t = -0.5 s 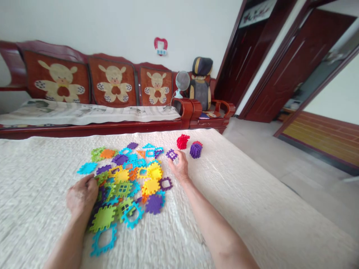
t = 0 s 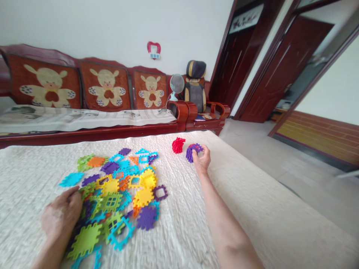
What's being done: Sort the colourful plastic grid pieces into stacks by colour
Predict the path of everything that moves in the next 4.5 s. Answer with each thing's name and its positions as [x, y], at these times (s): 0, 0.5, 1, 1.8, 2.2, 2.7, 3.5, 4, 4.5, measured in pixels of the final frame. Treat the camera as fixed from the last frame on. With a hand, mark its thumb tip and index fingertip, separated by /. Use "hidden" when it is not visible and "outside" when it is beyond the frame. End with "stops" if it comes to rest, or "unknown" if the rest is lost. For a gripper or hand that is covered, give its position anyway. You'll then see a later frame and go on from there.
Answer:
purple open frame piece: hidden hidden hidden hidden hidden hidden hidden [108, 183] [116, 182]
left hand: [77, 191]/[77, 188] [77, 189]/[77, 189] [79, 191]/[78, 189] [77, 191]/[78, 188] [70, 194]/[76, 186] [59, 196]/[62, 186] [89, 195]/[93, 184] [104, 181]/[105, 178] [83, 188]/[90, 183]
right hand: [195, 150]/[201, 145] [192, 150]/[197, 145] [191, 150]/[196, 146] [190, 150]/[198, 143] [158, 168]/[155, 163] [138, 194]/[135, 188] [143, 182]/[139, 179] [144, 183]/[139, 177] [139, 186]/[132, 183]

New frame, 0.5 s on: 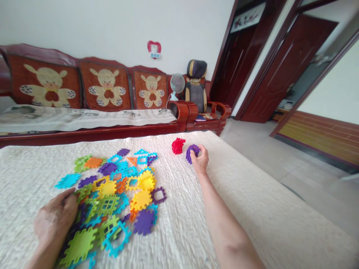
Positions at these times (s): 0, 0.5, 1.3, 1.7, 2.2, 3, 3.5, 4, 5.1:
purple open frame piece: hidden hidden hidden hidden hidden hidden [105, 185] [113, 184] [143, 162]
left hand: [73, 191]/[73, 191] [74, 193]/[75, 190] [73, 194]/[74, 190] [65, 196]/[72, 188] [54, 199]/[58, 188] [86, 197]/[90, 186] [101, 183]/[103, 179] [79, 190]/[87, 184] [81, 190]/[90, 185]
right hand: [192, 151]/[198, 146] [191, 151]/[196, 146] [190, 151]/[198, 144] [157, 170]/[153, 164] [136, 197]/[132, 190] [141, 185]/[136, 181] [142, 185]/[137, 179] [137, 188]/[130, 185] [147, 169]/[145, 159]

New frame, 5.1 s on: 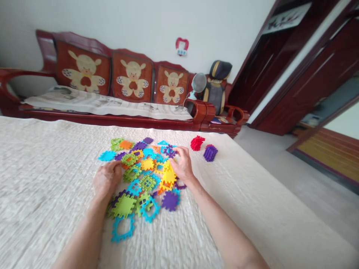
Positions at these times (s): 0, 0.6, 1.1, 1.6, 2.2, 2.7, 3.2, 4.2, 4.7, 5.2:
purple open frame piece: [170, 151] [217, 144] [213, 148] stops
left hand: [118, 165]/[122, 163] [118, 164]/[121, 166] [118, 165]/[121, 166] [120, 165]/[118, 165] [119, 164]/[119, 166] [120, 164]/[118, 166] [118, 166]/[120, 166] [116, 166]/[120, 163] [112, 170]/[118, 164] [120, 210]/[122, 199]
right hand: [172, 158]/[172, 149] [216, 148]/[221, 143] [213, 150]/[218, 145] [212, 150]/[216, 145] [212, 150]/[215, 145] [212, 150]/[215, 145] [216, 147]/[220, 143] [181, 168]/[182, 169] [180, 167]/[180, 169] [165, 191]/[162, 183]

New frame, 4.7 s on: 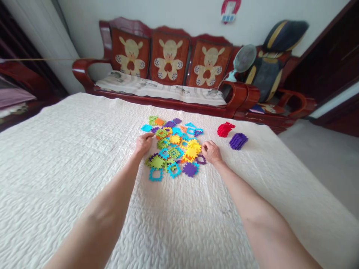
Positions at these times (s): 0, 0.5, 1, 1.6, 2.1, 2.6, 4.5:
purple open frame piece: hidden [154, 163] [154, 160] [171, 144] [179, 151] [181, 152] [245, 134]
left hand: [150, 138]/[154, 136] [155, 165]/[156, 159] [152, 161]/[152, 164] [168, 148]/[169, 145] [174, 153]/[179, 150] [152, 148]/[157, 145] [148, 154]/[156, 147]
right hand: [203, 147]/[202, 149] [188, 161]/[185, 155] [171, 166]/[169, 158] [178, 162]/[184, 150] [179, 156]/[184, 151] [181, 156]/[186, 152] [245, 137]/[254, 135]

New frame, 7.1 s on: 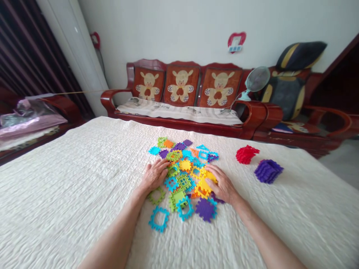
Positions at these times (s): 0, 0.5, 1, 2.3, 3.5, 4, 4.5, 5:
solid purple square piece: [164, 153] [164, 153] [164, 153] [164, 153] [174, 156] [186, 164] [200, 175] [220, 172]
left hand: [166, 169]/[170, 165] [165, 162]/[168, 154] [172, 158]/[171, 162] [166, 157]/[168, 155] [166, 156]/[168, 153] [178, 163]/[182, 161] [188, 171]/[192, 172] [167, 156]/[168, 155]
right hand: [207, 178]/[204, 169] [207, 179]/[204, 169] [207, 179]/[204, 169] [222, 170]/[218, 167] [207, 186]/[203, 184] [207, 178]/[202, 170] [202, 179]/[196, 175] [222, 170]/[218, 162]

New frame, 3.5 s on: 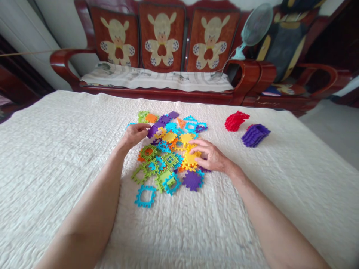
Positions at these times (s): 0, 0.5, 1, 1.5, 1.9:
solid purple square piece: [153, 131] [168, 140] [180, 151] [203, 144] [203, 145]
left hand: [148, 132]/[151, 129] [163, 138]/[168, 136] [174, 145]/[179, 145] [150, 132]/[152, 131] [148, 131]/[149, 130]
right hand: [194, 158]/[190, 156] [194, 150]/[188, 143] [189, 152]/[183, 149] [210, 139]/[207, 132] [199, 147]/[207, 139]

